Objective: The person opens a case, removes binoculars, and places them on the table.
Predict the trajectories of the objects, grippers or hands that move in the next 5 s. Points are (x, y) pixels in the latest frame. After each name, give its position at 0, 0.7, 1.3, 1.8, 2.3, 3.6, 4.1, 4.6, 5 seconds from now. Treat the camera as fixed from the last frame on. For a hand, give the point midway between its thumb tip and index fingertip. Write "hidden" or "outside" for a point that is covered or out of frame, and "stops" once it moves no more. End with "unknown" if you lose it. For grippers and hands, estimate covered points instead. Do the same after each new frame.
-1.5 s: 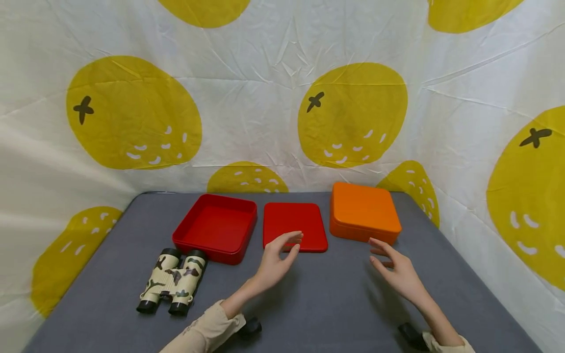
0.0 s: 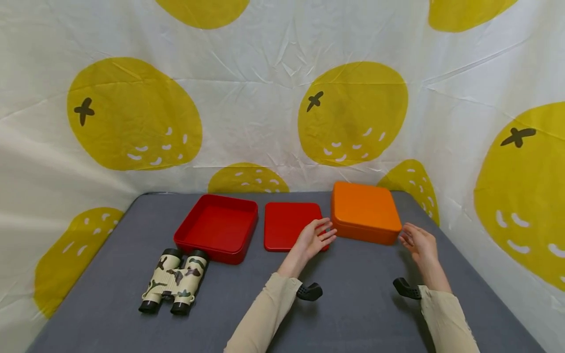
left hand: (331, 219) (336, 215) (335, 211) (335, 212) (335, 210) (330, 209) (327, 209) stops

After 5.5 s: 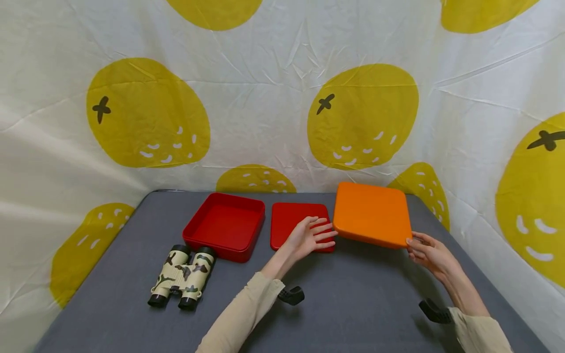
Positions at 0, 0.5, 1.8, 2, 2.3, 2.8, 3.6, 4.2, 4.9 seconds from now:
orange case lid: (372, 213) (369, 219) (341, 247) (335, 255) (324, 264) (312, 275) (311, 283) (310, 288) (312, 288)
left hand: (328, 219) (324, 227) (301, 256) (294, 263) (284, 270) (271, 279) (270, 288) (269, 292) (268, 292)
right hand: (413, 236) (415, 242) (391, 266) (384, 271) (374, 279) (360, 287) (359, 295) stops

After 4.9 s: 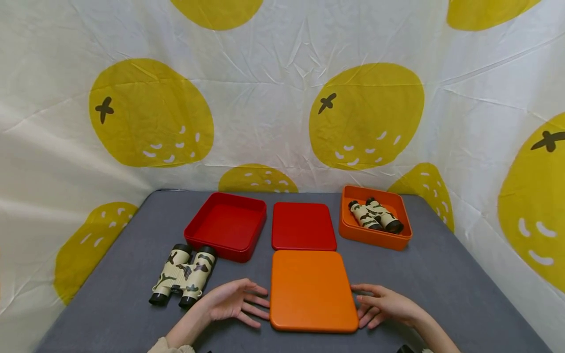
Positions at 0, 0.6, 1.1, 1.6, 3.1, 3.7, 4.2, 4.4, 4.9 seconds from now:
left hand: (267, 292) (267, 292) (266, 288) (275, 272) (339, 234) (354, 224) (359, 232) stops
right hand: (362, 296) (362, 298) (367, 293) (378, 283) (404, 238) (397, 226) (394, 221) (393, 220) (390, 214)

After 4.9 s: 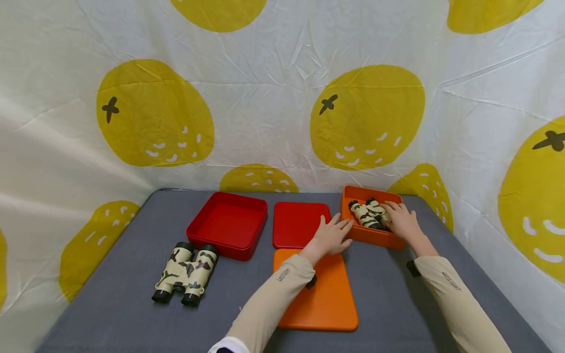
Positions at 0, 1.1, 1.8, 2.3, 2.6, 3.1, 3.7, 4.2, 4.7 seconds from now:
camouflage binoculars: (375, 216) (373, 215) (372, 214) (374, 212) (376, 209) (382, 205) (391, 214) (398, 222) (403, 231)
right hand: (389, 214) (379, 210) (374, 214) (378, 209) (379, 205) (386, 202) (395, 211) (402, 220) (406, 230)

